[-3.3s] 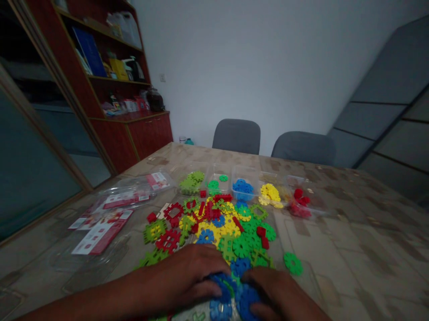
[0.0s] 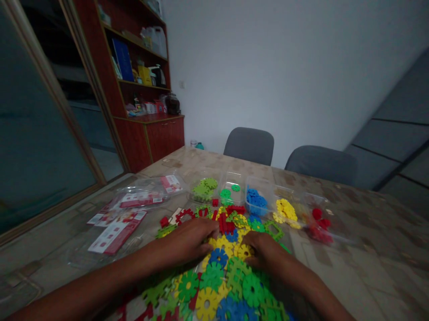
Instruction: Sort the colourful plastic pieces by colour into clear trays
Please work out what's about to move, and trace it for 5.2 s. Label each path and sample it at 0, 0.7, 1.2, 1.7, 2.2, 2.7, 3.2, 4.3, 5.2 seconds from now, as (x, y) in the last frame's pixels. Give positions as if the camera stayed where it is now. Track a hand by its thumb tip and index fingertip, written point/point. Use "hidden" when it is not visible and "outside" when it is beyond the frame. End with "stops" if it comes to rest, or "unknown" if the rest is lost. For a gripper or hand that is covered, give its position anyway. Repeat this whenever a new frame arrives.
yellow snowflake discs: hidden (232, 254) (229, 257) (215, 240) (216, 247) (219, 245) (254, 223) hidden hidden
yellow snowflake discs: (244, 252) (242, 256) (242, 257) (242, 248) (243, 249) (242, 253) (276, 222) hidden hidden
left hand: (210, 248)/(212, 245) (227, 262)/(236, 254) (226, 271)/(231, 254) (205, 249)/(220, 237) (208, 261)/(221, 246) (213, 250)/(220, 245) (251, 221)/(254, 221) (199, 300)/(219, 268) (205, 278)/(212, 269)
right hand: (250, 263)/(245, 257) (251, 272)/(242, 252) (247, 269)/(242, 252) (248, 259)/(239, 238) (249, 263)/(242, 236) (247, 261)/(247, 250) (277, 223)/(280, 217) (239, 308)/(227, 270) (236, 317)/(234, 301)

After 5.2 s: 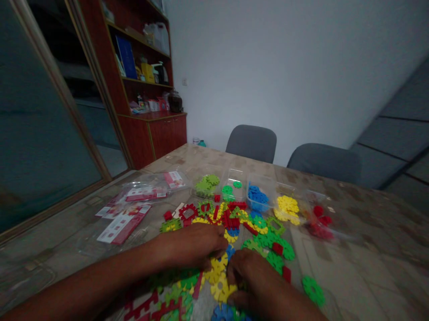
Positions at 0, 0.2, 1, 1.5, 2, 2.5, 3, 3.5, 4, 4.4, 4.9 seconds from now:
yellow snowflake discs: (221, 289) (218, 283) (218, 293) (215, 283) (224, 269) (271, 212) hidden hidden hidden hidden hidden
yellow snowflake discs: hidden (237, 274) (238, 276) (235, 279) (237, 268) (289, 207) hidden hidden hidden hidden hidden
light green lattice pieces: hidden hidden hidden hidden hidden hidden (166, 272) (166, 272) (188, 265) (181, 264) (179, 234)
left hand: (207, 269)/(214, 261) (207, 275)/(212, 272) (208, 300)/(226, 285) (205, 285)/(216, 279) (214, 270)/(221, 270) (269, 213)/(270, 212) (255, 203)/(258, 203) (129, 307)/(171, 242) (180, 287)/(198, 243) (168, 287)/(190, 246) (169, 246)/(191, 222)
right hand: (236, 305)/(234, 291) (251, 279)/(246, 275) (244, 285)/(235, 268) (245, 284)/(239, 267) (243, 271)/(238, 259) (292, 209)/(292, 207) (293, 212)/(288, 211) (217, 283)/(207, 244) (222, 261)/(212, 239) (225, 260)/(219, 249) (228, 257)/(221, 250)

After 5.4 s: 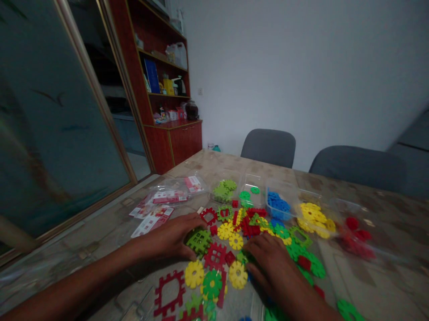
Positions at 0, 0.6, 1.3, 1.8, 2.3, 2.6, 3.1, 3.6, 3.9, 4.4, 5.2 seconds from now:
light green lattice pieces: (199, 242) (216, 194) (226, 188) stops
red square frame piece: (170, 292) (170, 292) (170, 292) (170, 292) (170, 292) (170, 292) (173, 304) (188, 275) (202, 261) (220, 243) (221, 237)
red square frame piece: hidden hidden hidden hidden hidden hidden outside outside (208, 313) (272, 251) (306, 238)
left hand: (196, 261)/(208, 235) (214, 205)/(215, 190) (227, 177)/(227, 173) (231, 178)/(231, 174) (229, 177)/(228, 174) (222, 189)/(225, 191) outside/(199, 288) (179, 300)/(209, 257) unknown
right hand: (251, 265)/(242, 258) (250, 257)/(245, 260) (253, 257)/(247, 261) (253, 258)/(248, 263) (252, 258)/(249, 263) (259, 258)/(253, 263) (249, 316)/(231, 303) outside/(224, 291) (220, 301)/(215, 295) (276, 268)/(262, 237) (307, 254)/(291, 230)

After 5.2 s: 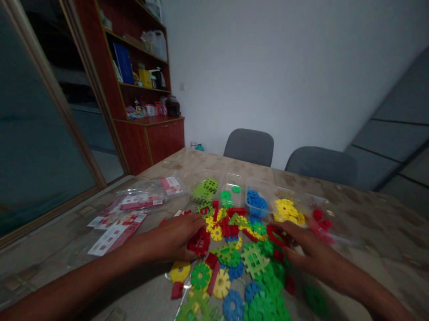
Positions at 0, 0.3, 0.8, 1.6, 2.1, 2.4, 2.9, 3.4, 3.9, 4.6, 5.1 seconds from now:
red square frame piece: (199, 242) (208, 237) (214, 228) (300, 206) hidden hidden hidden hidden hidden hidden hidden
red square frame piece: (280, 236) (280, 244) (283, 237) (349, 217) hidden hidden hidden hidden hidden hidden hidden
green snowflake discs: hidden hidden hidden hidden hidden hidden hidden (257, 312) (249, 308) (246, 301) (248, 296)
left hand: (197, 255)/(204, 238) (205, 254)/(217, 229) (213, 243)/(223, 216) (301, 221)/(298, 208) (313, 209)/(312, 197) (270, 225)/(276, 219) (204, 266)/(211, 266) (229, 304)/(231, 305) outside/(258, 282) (236, 300)/(244, 291) (242, 319)/(257, 286)
right hand: (281, 249)/(268, 227) (286, 262)/(269, 234) (282, 252)/(269, 227) (341, 223)/(330, 211) (355, 227)/(337, 219) (331, 231)/(316, 225) (251, 268)/(243, 245) outside/(260, 286) outside/(266, 273) (287, 301)/(269, 284) (290, 297)/(277, 285)

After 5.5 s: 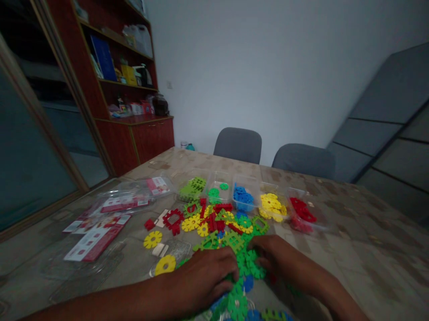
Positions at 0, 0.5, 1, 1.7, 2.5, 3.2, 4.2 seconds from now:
green snowflake discs: (236, 288) hidden hidden (218, 192) hidden hidden hidden
green snowflake discs: (253, 265) (249, 263) (258, 253) (238, 196) hidden hidden hidden
left hand: (231, 290)/(236, 286) outside/(235, 316) outside (215, 197)/(220, 195) (183, 256)/(190, 250) (193, 271)/(202, 264) (192, 255)/(195, 259)
right hand: (265, 264)/(257, 263) (268, 273)/(256, 267) (263, 251)/(257, 251) (238, 195)/(236, 192) (258, 288)/(243, 262) (237, 258)/(228, 261) (265, 282)/(248, 272)

